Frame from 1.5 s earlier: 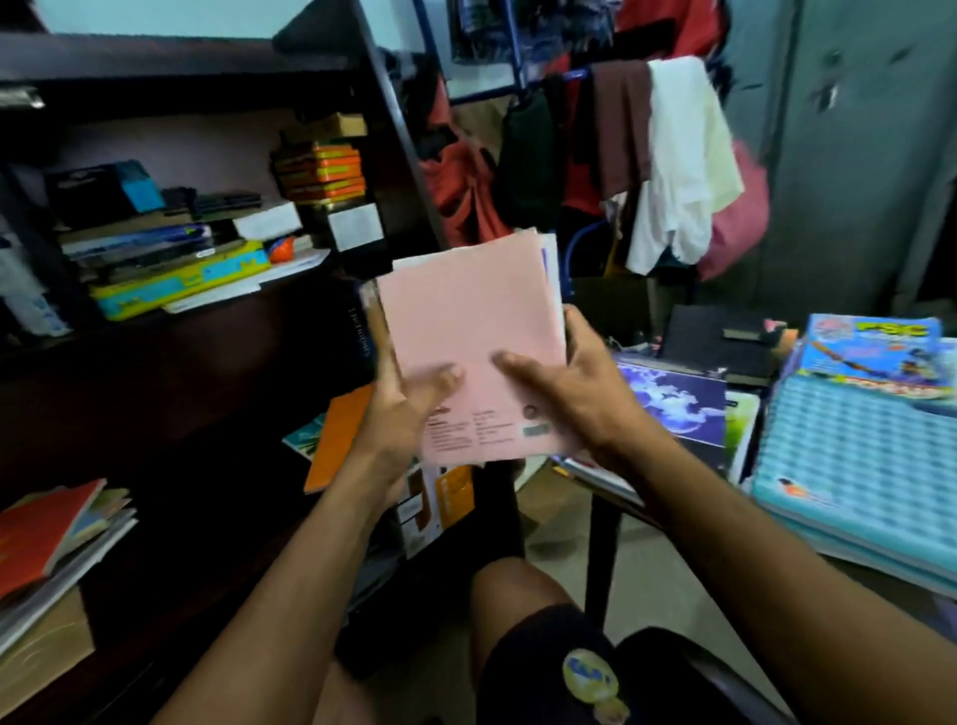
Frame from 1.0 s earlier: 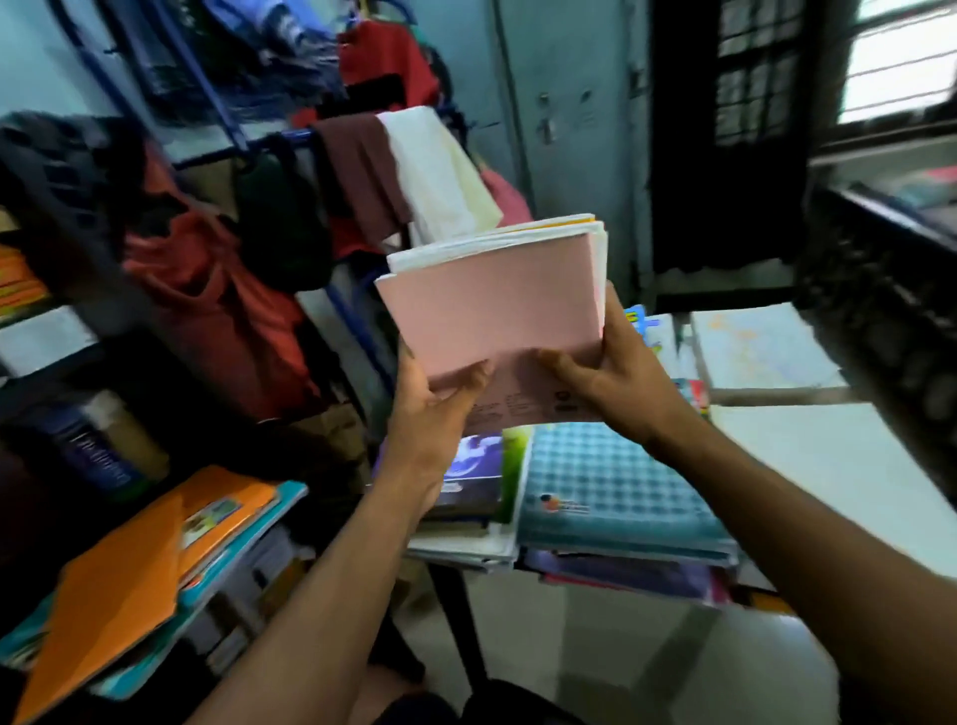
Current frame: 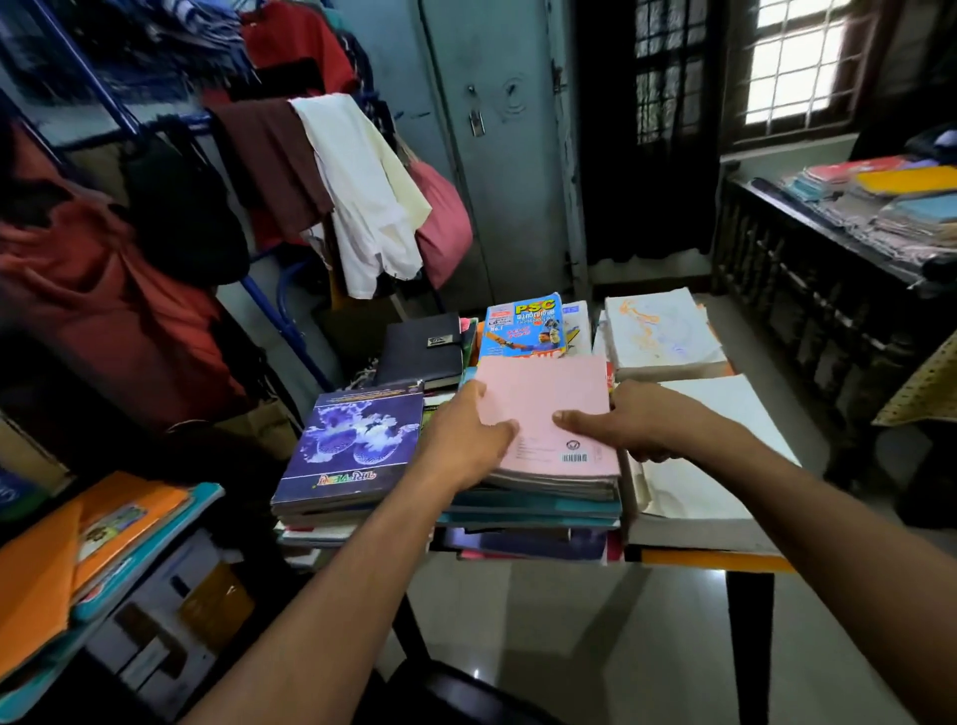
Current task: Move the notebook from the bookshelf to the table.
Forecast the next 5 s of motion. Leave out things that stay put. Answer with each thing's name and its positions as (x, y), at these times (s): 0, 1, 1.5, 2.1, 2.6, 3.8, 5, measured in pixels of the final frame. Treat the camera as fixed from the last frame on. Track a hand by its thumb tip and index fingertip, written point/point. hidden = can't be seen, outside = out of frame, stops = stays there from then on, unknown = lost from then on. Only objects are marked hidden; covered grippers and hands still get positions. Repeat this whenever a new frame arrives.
pink-covered notebook stack: (546, 419) (504, 420) stops
orange notebooks: (75, 553) (75, 553) (75, 553) (62, 557) (15, 594) (696, 366) hidden
left hand: (515, 417)/(482, 379) (406, 436)/(409, 415) outside (14, 596)/outside outside (682, 401)/(610, 344) (108, 547)/(79, 529)
right hand: (553, 413)/(603, 433) (329, 409)/(346, 396) (66, 555)/(84, 549) (63, 562)/(121, 509) (27, 577)/(81, 528) (723, 374)/(742, 345) (99, 544)/(128, 525)

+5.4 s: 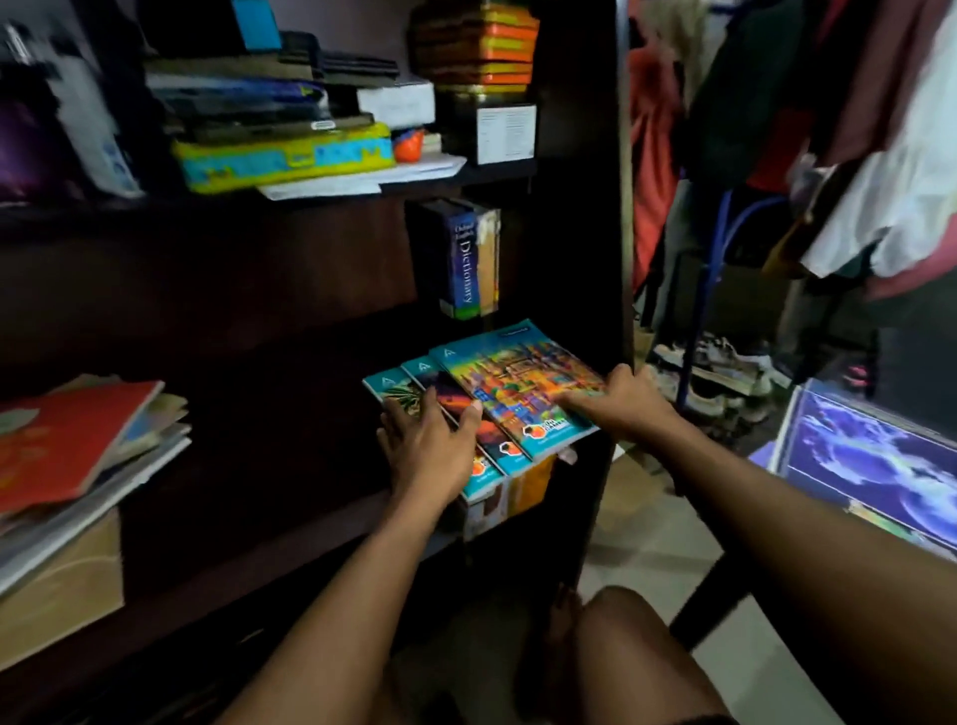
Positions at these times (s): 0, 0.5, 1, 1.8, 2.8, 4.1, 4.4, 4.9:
teal notebook with castle cover: (519, 389) (479, 404) (449, 357) outside outside outside outside hidden
teal notebook with mountain cover: (464, 414) (404, 358) (436, 289) hidden hidden outside outside hidden
teal notebook with beach cover: (407, 411) (388, 365) (427, 256) outside outside outside outside hidden
left hand: (473, 400)/(429, 384) (466, 376)/(421, 379) (425, 393)/(389, 347) outside/(952, 197) outside outside outside (369, 385)/(364, 342)
right hand: (555, 394)/(615, 380) (496, 428)/(555, 401) (462, 393)/(505, 352) outside outside outside outside (354, 358)/(357, 371)

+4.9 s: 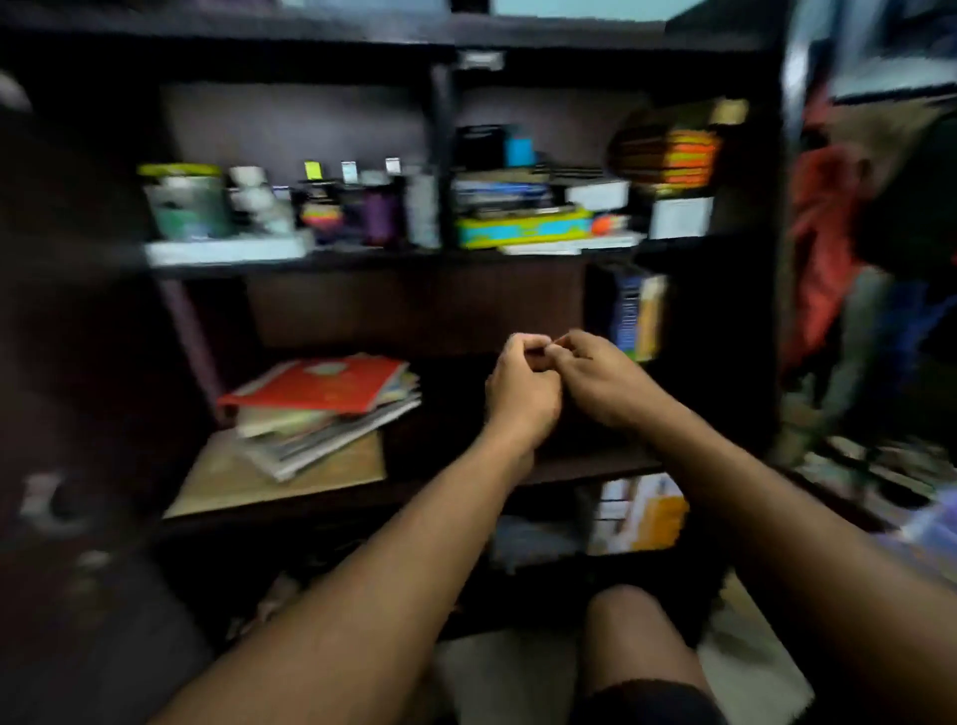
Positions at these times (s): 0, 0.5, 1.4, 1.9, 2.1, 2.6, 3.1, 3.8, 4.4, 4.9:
red notebook: (318, 383) (318, 383) (457, 399) (548, 409) (519, 407) (515, 411) (438, 434) (456, 412) (489, 374) (463, 367)
cream and blue notebook: (277, 420) (277, 420) (400, 420) (463, 421) (464, 430) (452, 427) (350, 442) (426, 309) (474, 301) hidden
grey-covered notebook stack: (321, 445) (321, 445) (421, 473) (449, 466) (443, 466) (425, 463) (410, 507) (449, 505) (395, 340) (433, 270)
left hand: (551, 370)/(552, 344) (311, 428)/(271, 410) (424, 472)/(397, 417) (439, 452)/(411, 388) (435, 452)/(409, 395) (369, 423)/(357, 434) (353, 415)/(348, 427) (429, 413)/(398, 383) (449, 394)/(417, 333) (439, 381)/(412, 332)
right hand: (546, 350)/(543, 361) (357, 411)/(381, 381) (497, 409)/(529, 404) (594, 431)/(609, 436) (548, 420)/(611, 416) (495, 386)/(541, 397) (435, 421)/(470, 416) (465, 412)/(510, 399) (485, 390)/(525, 344) (475, 371)/(504, 330)

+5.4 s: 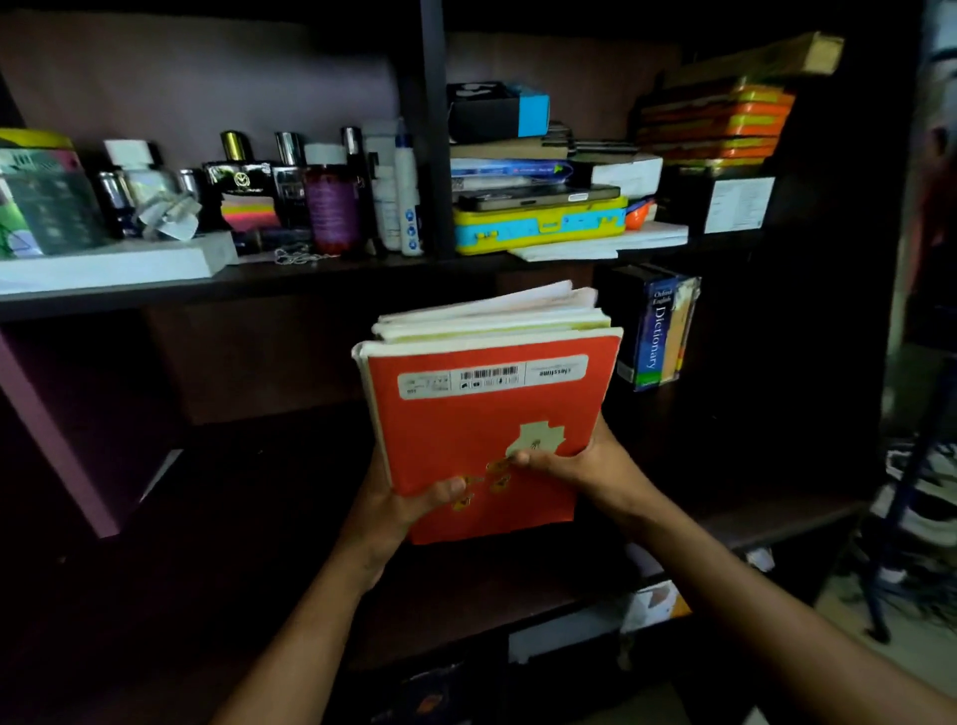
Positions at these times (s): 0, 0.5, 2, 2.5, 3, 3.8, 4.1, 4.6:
red notebook: (490, 437) (485, 436) outside outside stops
grey-covered notebook stack: (478, 306) (477, 313) outside outside outside outside outside outside
left hand: (464, 486)/(436, 422) (454, 472)/(435, 423) outside outside outside outside outside outside
right hand: (513, 460)/(542, 397) (506, 452)/(524, 411) outside outside outside unknown

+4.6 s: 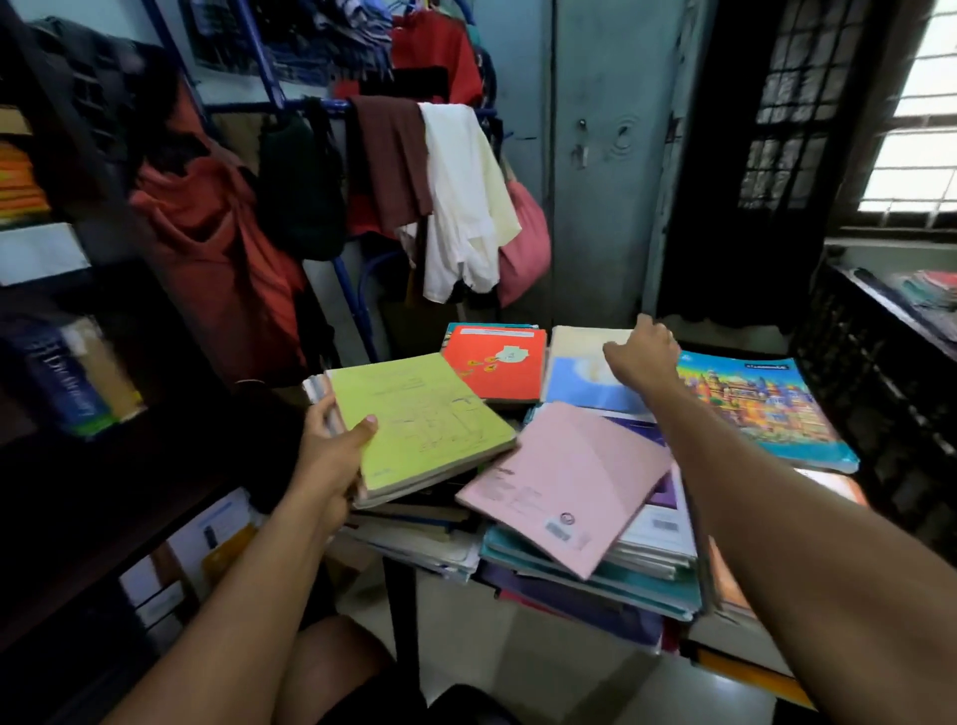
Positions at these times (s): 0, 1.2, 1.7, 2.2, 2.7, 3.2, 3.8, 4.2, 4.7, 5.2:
pink-covered notebook stack: (568, 484) (568, 484) (568, 484) (568, 484) (568, 484) (568, 484) (601, 483) (589, 494) stops
lime green notebook: (419, 419) (673, 405) (770, 389) (749, 394) stops
grey-covered notebook stack: (426, 481) (543, 405) (599, 451) (624, 424) (831, 532) (779, 527) (798, 509) stops
left hand: (377, 415)/(347, 392) (587, 363)/(585, 353) (571, 390)/(556, 370) (588, 372)/(590, 361) (886, 504)/(752, 415) (887, 582)/(793, 482) (565, 505)/(575, 494) (425, 445)/(438, 420) outside outside
right hand: (612, 344)/(639, 328) (709, 403)/(695, 390) (807, 393)/(810, 387) (778, 414)/(757, 430) (931, 563)/(925, 554) (856, 517)/(948, 487) (635, 472)/(648, 461) (418, 438)/(425, 400) outside outside/(26, 464)

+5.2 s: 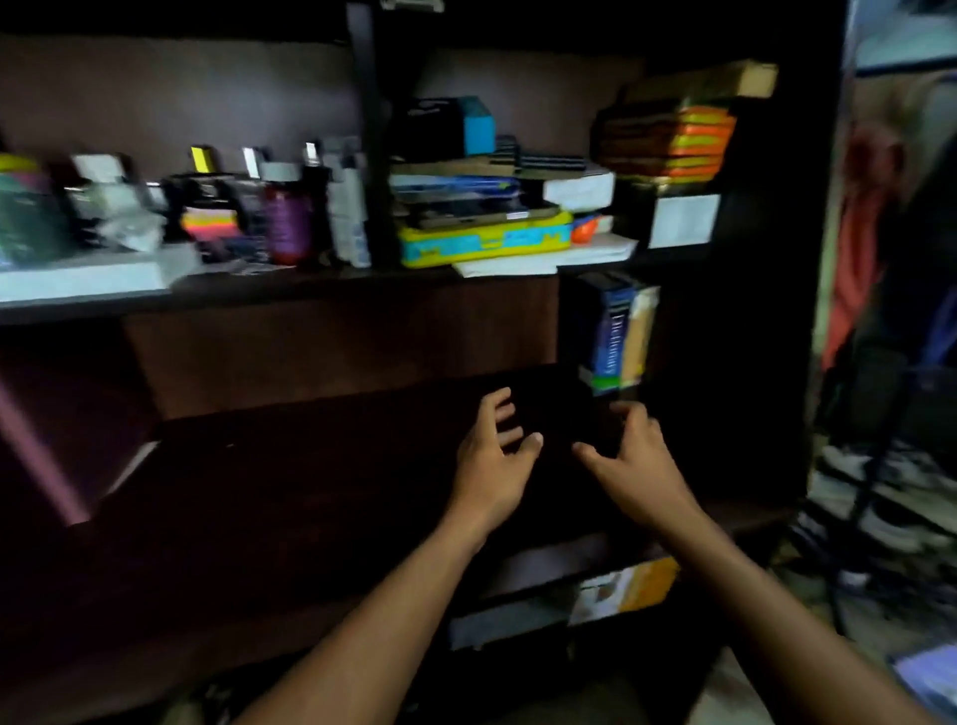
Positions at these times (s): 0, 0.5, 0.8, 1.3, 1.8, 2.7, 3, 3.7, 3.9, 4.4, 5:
blue Oxford English dictionary: (606, 332) (607, 322) (591, 324) (569, 349) (538, 405) outside outside outside stops
Hindi English Malayalam dictionary: (640, 335) (646, 320) (627, 324) (608, 344) (598, 423) outside outside hidden hidden hidden hidden
left hand: (538, 437)/(512, 390) (553, 390)/(532, 368) (558, 385)/(544, 367) (601, 386)/(538, 342) (602, 470)/(520, 406) outside outside unknown
right hand: (577, 448)/(613, 413) (570, 367)/(632, 356) (569, 369)/(630, 358) (568, 397)/(609, 381) (592, 525)/(596, 468) outside outside unknown

